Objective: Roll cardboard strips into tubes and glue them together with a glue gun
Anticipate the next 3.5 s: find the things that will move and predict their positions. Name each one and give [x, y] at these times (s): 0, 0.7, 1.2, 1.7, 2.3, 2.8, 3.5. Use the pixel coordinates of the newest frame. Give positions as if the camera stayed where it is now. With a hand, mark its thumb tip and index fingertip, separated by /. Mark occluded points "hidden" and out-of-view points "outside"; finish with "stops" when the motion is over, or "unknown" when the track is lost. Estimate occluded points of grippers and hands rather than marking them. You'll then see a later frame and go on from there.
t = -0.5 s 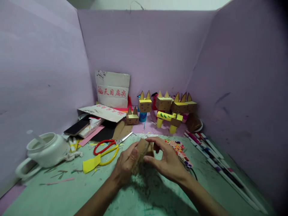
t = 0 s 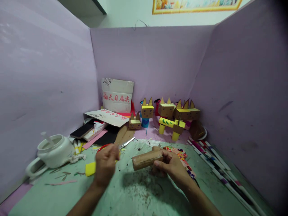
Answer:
narrow rolled cardboard tube: [148, 160] [152, 152] [149, 153] [152, 150] [150, 153] [151, 152] [154, 149]
left hand: [115, 146]/[117, 162] [138, 143]/[135, 151] [136, 143]/[133, 153] [136, 143]/[133, 149] [133, 144]/[135, 151] [136, 145]/[139, 148] [114, 131]/[112, 140]
right hand: [151, 163]/[156, 162] [155, 159]/[160, 162] [151, 160]/[154, 173] [155, 156]/[157, 167] [153, 158]/[155, 170] [155, 156]/[156, 167] [160, 150]/[159, 160]

